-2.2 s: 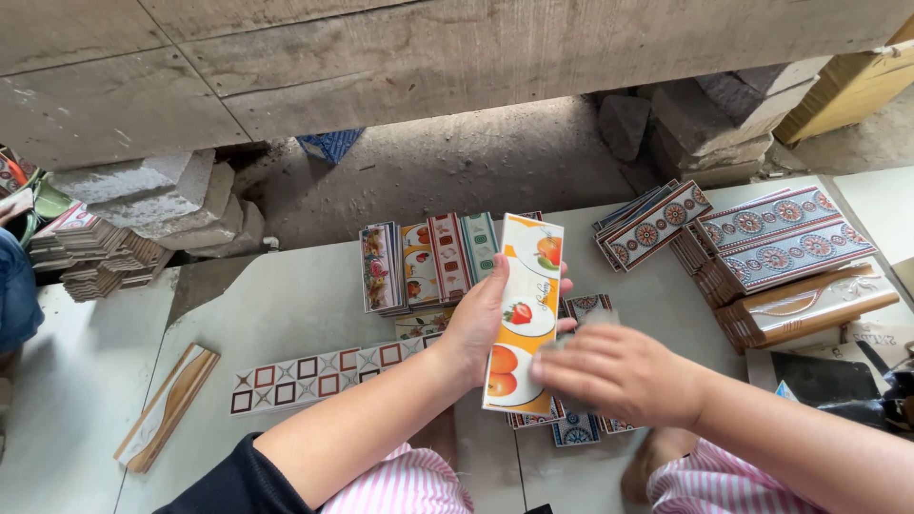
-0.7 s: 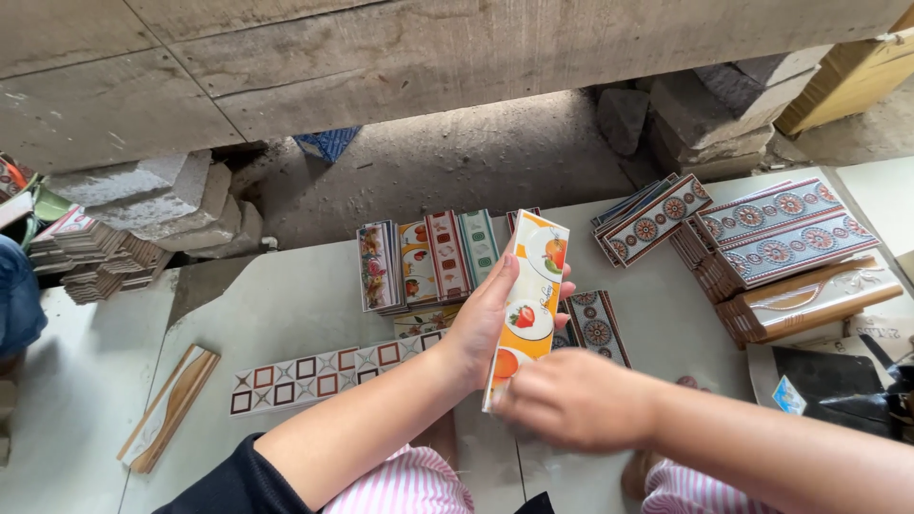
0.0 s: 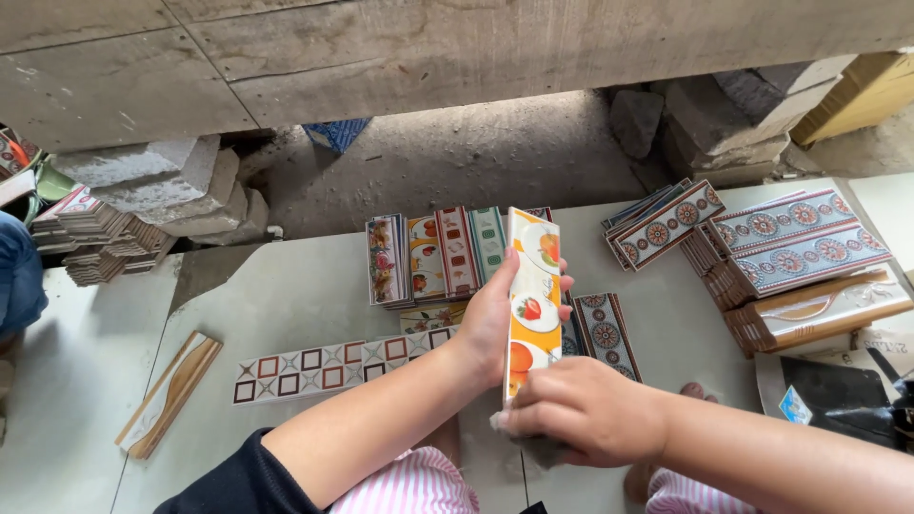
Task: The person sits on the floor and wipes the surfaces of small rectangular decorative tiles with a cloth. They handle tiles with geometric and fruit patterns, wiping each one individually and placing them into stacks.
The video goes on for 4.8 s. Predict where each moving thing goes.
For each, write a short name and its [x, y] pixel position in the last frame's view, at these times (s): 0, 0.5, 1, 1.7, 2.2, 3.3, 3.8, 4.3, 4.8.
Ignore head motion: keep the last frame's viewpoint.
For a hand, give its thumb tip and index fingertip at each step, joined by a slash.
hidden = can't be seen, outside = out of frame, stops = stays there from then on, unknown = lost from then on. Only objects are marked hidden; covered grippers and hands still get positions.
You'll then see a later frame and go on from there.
orange and white fruit-pattern tile: [533, 308] [535, 322] [548, 314] [552, 326] [551, 336] [537, 349] [532, 370] [522, 364] [518, 339]
grey wiping cloth: [534, 445] [543, 440] [605, 410] [581, 387] [604, 314] [536, 483] [595, 309] [559, 397] [560, 503]
left hand: [513, 250]/[563, 263] [519, 262]/[571, 270] [524, 245]/[593, 261] [535, 262]/[606, 283] [541, 274]/[588, 298] [545, 275]/[573, 313] [550, 294]/[561, 324] [519, 293]/[539, 319] [508, 254]/[547, 288]
right hand: [551, 458]/[501, 424] [538, 438]/[521, 418] [594, 417]/[582, 393] [561, 374]/[564, 352] [598, 326]/[603, 293] [531, 472]/[511, 468] [579, 300]/[582, 282] [553, 403]/[537, 374] [552, 492]/[544, 490]

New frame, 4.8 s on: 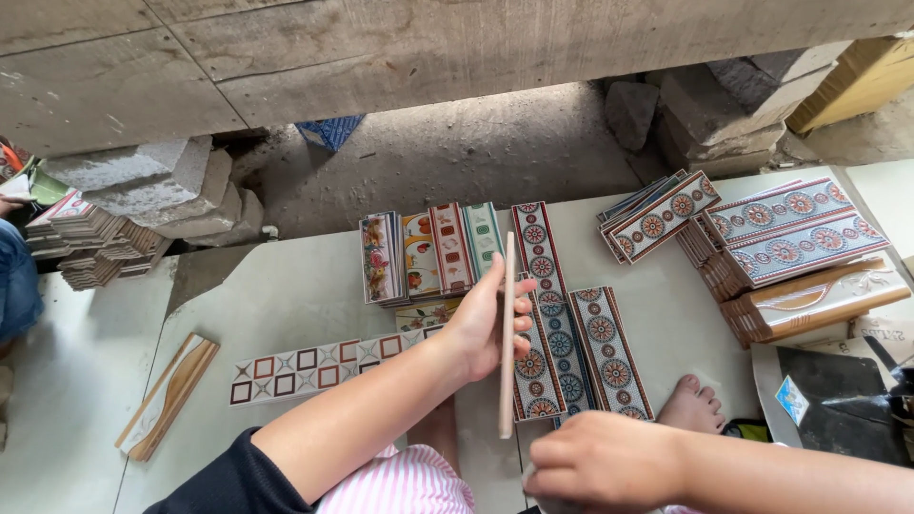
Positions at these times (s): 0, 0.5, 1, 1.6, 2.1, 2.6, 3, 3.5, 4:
orange and white fruit-pattern tile: [508, 336] [531, 350] [537, 325] [519, 355] [510, 357] [497, 341] [502, 310] [495, 299] [489, 303]
grey wiping cloth: [550, 500] [621, 301] [597, 316] [617, 299] [580, 336] [519, 484] [560, 469] [554, 407] [552, 382]
left hand: [497, 250]/[538, 284] [544, 263]/[576, 305] [560, 360]/[561, 289] [504, 248]/[570, 291] [505, 262]/[545, 297] [484, 247]/[528, 283] [440, 234]/[520, 249] [426, 254]/[492, 246] [427, 256]/[486, 254]
right hand: [542, 490]/[534, 487] [623, 266]/[621, 253] [583, 306]/[575, 290] [603, 285]/[603, 258] [551, 330]/[558, 314] [526, 480]/[500, 461] [554, 474]/[525, 440] [542, 406]/[530, 383] [532, 402]/[565, 366]

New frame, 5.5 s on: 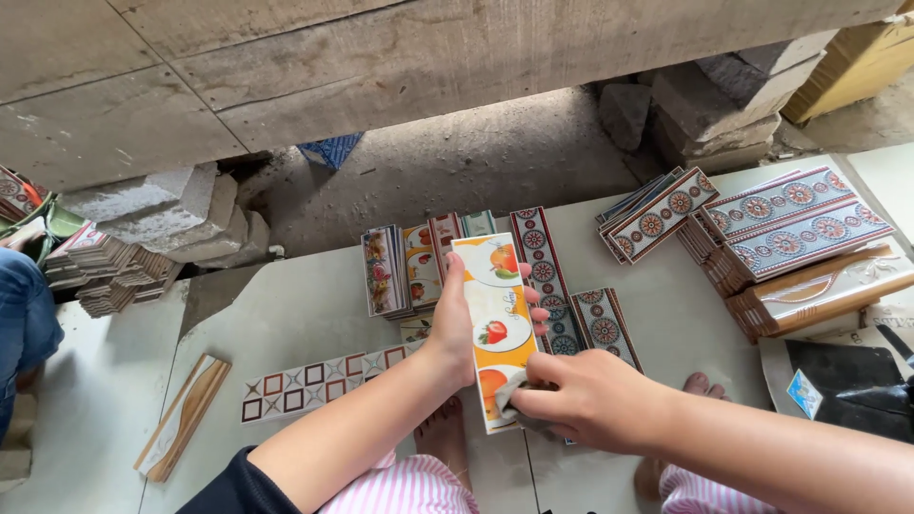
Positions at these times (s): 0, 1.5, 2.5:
orange and white fruit-pattern tile: [498, 330] [515, 377] [512, 380]
grey wiping cloth: [520, 400] [534, 372] [565, 290]
left hand: [455, 252]/[533, 268] [474, 281]/[551, 308] [523, 297]/[565, 324]
right hand: [540, 411]/[528, 405] [536, 375]/[517, 351] [572, 302]/[571, 283]

